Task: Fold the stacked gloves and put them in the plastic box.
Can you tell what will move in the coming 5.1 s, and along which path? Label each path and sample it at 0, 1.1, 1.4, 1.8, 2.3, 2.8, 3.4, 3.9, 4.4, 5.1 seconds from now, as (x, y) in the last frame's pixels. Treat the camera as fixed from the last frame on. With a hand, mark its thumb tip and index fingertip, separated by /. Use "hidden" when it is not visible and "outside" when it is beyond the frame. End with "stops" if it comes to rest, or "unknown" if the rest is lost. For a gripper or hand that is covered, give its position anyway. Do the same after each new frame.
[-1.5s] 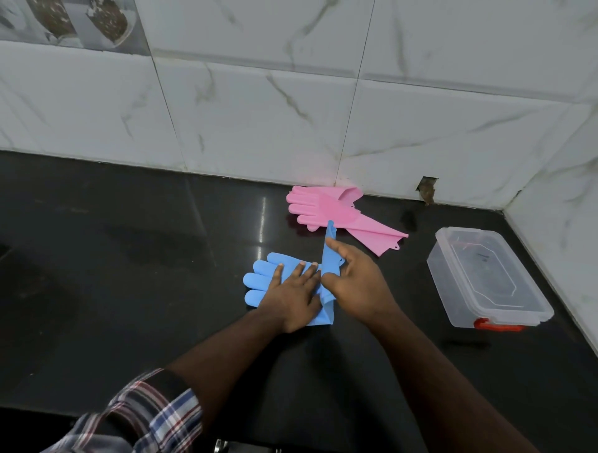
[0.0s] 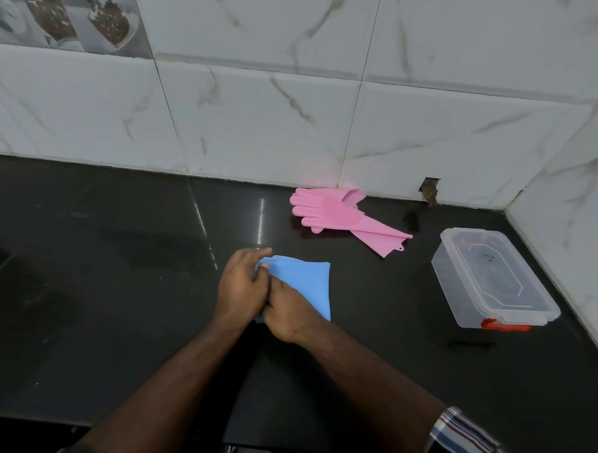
blue rubber gloves: (299, 285) (300, 294) (301, 293) (281, 290) stops
clear plastic box with red clips: (486, 285) (486, 285) (486, 285) (486, 285) (484, 286) (420, 309) (419, 305) stops
clear plastic lid: (498, 274) (498, 274) (498, 274) (498, 274) (488, 275) (421, 299) (415, 296) (414, 297) (431, 271) (491, 281)
left hand: (260, 266)/(269, 250) (297, 294)/(291, 265) (302, 295)/(294, 259) (393, 275)/(390, 252) (454, 270)/(428, 249) (399, 275)/(377, 256) (393, 269)/(379, 249) (390, 268)/(378, 251) (401, 237)/(403, 222) (462, 277)/(471, 274)
right hand: (261, 304)/(257, 284) (315, 298)/(319, 272) (319, 294)/(321, 268) (400, 278)/(401, 245) (505, 278)/(516, 262) (448, 275)/(443, 276) (432, 272)/(435, 269) (429, 265)/(427, 266) (467, 240)/(460, 233) (528, 306)/(518, 293)

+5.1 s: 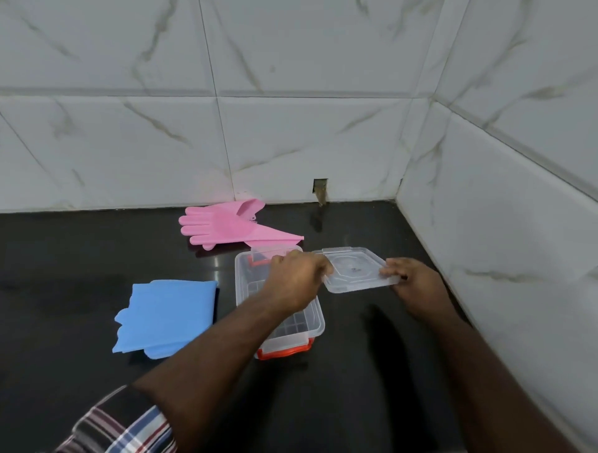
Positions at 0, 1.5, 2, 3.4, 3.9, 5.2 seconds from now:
blue rubber gloves: (168, 316) (174, 315) (156, 291) (274, 279) (277, 296) (277, 290)
clear plastic box with red clips: (280, 313) (280, 313) (280, 313) (280, 313) (280, 313) (276, 295)
left hand: (322, 271)/(332, 266) (133, 323)/(141, 304) (108, 304)/(111, 311) (247, 271)/(251, 270) (260, 284)/(251, 257) (259, 316)/(264, 295)
right hand: (392, 287)/(383, 276) (181, 298)/(209, 299) (161, 274)/(167, 271) (297, 266)/(294, 262) (295, 279)/(304, 269) (304, 310)/(298, 290)

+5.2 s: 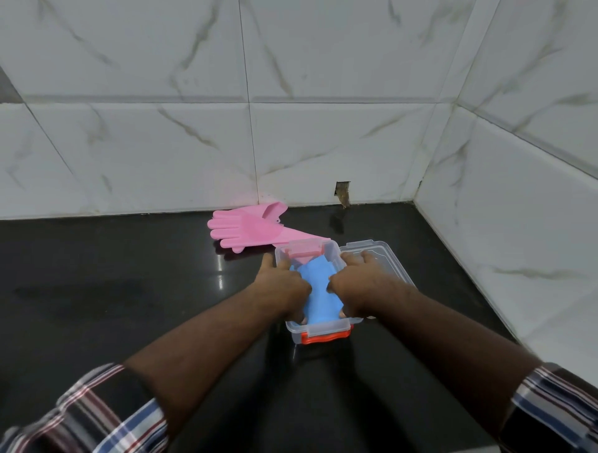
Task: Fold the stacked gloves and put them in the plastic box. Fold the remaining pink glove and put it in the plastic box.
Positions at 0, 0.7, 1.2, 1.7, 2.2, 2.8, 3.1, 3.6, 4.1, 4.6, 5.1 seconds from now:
blue rubber gloves: (320, 290) (323, 292) (368, 297) (365, 290) stops
clear plastic box with red clips: (316, 295) (320, 295) (368, 298) (377, 289) stops
pink rubber glove: (260, 233) (260, 233) (260, 233) (260, 233) (264, 232) (256, 257) (244, 298) (241, 323) (242, 343) stops
pink rubber glove: (269, 210) (269, 210) (269, 210) (269, 210) (269, 210) (269, 210) (269, 210) (269, 210) (269, 210) (242, 216) (243, 213)
left hand: (301, 316)/(302, 296) (304, 310)/(307, 280) (350, 298)/(353, 284) (263, 277)/(262, 262) (250, 264)/(251, 251) (220, 269)/(228, 261) (201, 318)/(211, 315) (191, 312)/(192, 300) (207, 289)/(209, 292) (244, 245)/(234, 236) (220, 202)/(223, 206)
right hand: (345, 309)/(335, 290) (341, 310)/(335, 289) (388, 320)/(376, 294) (315, 256)/(314, 260) (284, 272)/(286, 266) (283, 271)/(286, 260) (279, 313)/(275, 304) (268, 349)/(268, 335) (260, 316)/(263, 320) (261, 259)/(261, 262) (258, 249)/(261, 246)

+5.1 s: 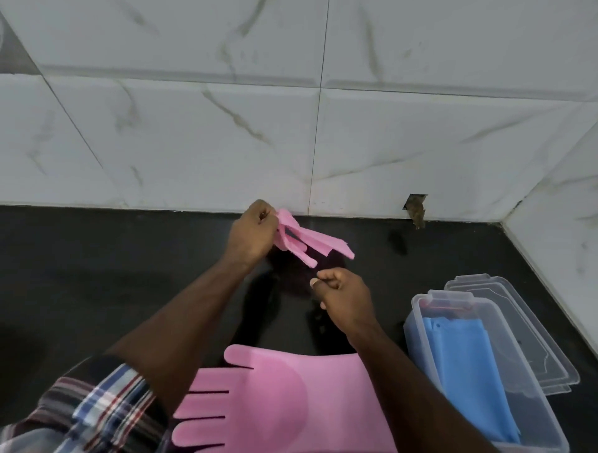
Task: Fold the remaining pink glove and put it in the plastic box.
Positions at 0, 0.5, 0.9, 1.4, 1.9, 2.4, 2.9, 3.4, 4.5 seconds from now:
pink rubber glove: (301, 237) (281, 268) (288, 270) (284, 278) (286, 292) (308, 311) (303, 316) (282, 375) (286, 387)
left hand: (270, 218)/(274, 222) (245, 261)/(233, 251) (274, 272)/(269, 276) (268, 265)/(266, 275) (237, 279)/(236, 266) (250, 272)/(252, 275) (249, 293)/(242, 297) (200, 379)/(203, 378) (216, 341)/(219, 329)
right hand: (313, 281)/(316, 276) (324, 299)/(321, 276) (326, 293)/(317, 289) (329, 301)/(322, 299) (349, 301)/(353, 306) (358, 285)/(353, 281) (359, 300)/(356, 302) (366, 371)/(362, 373) (360, 366)/(362, 337)

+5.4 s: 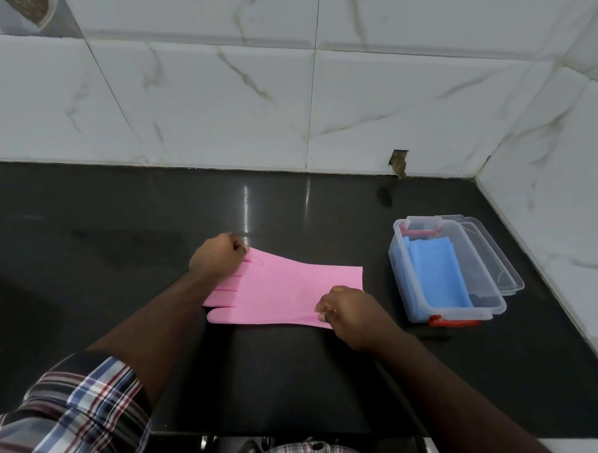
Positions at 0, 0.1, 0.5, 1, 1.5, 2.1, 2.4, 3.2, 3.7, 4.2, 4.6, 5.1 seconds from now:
pink rubber glove: (285, 291) (285, 292) (291, 294) (289, 291) (289, 298) (298, 297) (304, 288) (285, 289) (268, 291) (253, 280) (261, 280) (264, 280)
left hand: (242, 246)/(240, 254) (242, 246)/(238, 255) (258, 284)/(257, 283) (233, 301)/(241, 299) (274, 312)/(278, 288) (288, 305)/(286, 270) (298, 301)/(293, 265) (222, 278)/(220, 267) (218, 282)/(222, 278) (221, 281)/(224, 279) (220, 282)/(224, 279) (212, 280)/(222, 280)
right hand: (323, 310)/(316, 308) (320, 307)/(312, 306) (346, 288)/(344, 275) (354, 278)/(361, 262) (351, 280)/(361, 278) (349, 299)/(347, 285) (362, 274)/(363, 257) (332, 268)/(332, 236) (296, 272)/(291, 238) (242, 284)/(233, 261) (220, 292)/(219, 294) (220, 297)/(218, 268)

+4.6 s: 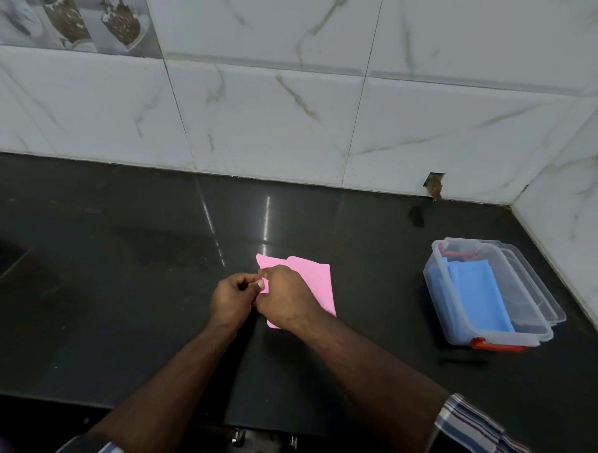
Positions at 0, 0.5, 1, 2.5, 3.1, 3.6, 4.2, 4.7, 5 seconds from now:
pink rubber glove: (304, 285) (302, 285) (297, 292) (287, 295) (294, 292) (291, 294) (262, 295) stops
left hand: (260, 284)/(265, 281) (253, 282)/(262, 283) (263, 285)/(264, 281) (258, 297)/(259, 276) (293, 296)/(290, 271) (293, 297)/(283, 266) (352, 286)/(345, 243) (457, 276)/(431, 242) (447, 277)/(436, 245)
right hand: (265, 292)/(263, 294) (263, 297)/(261, 270) (359, 318)/(359, 303) (337, 322)/(328, 303) (305, 295)/(308, 270) (302, 298)/(305, 272) (353, 286)/(356, 249) (498, 276)/(508, 250) (494, 280)/(503, 259)

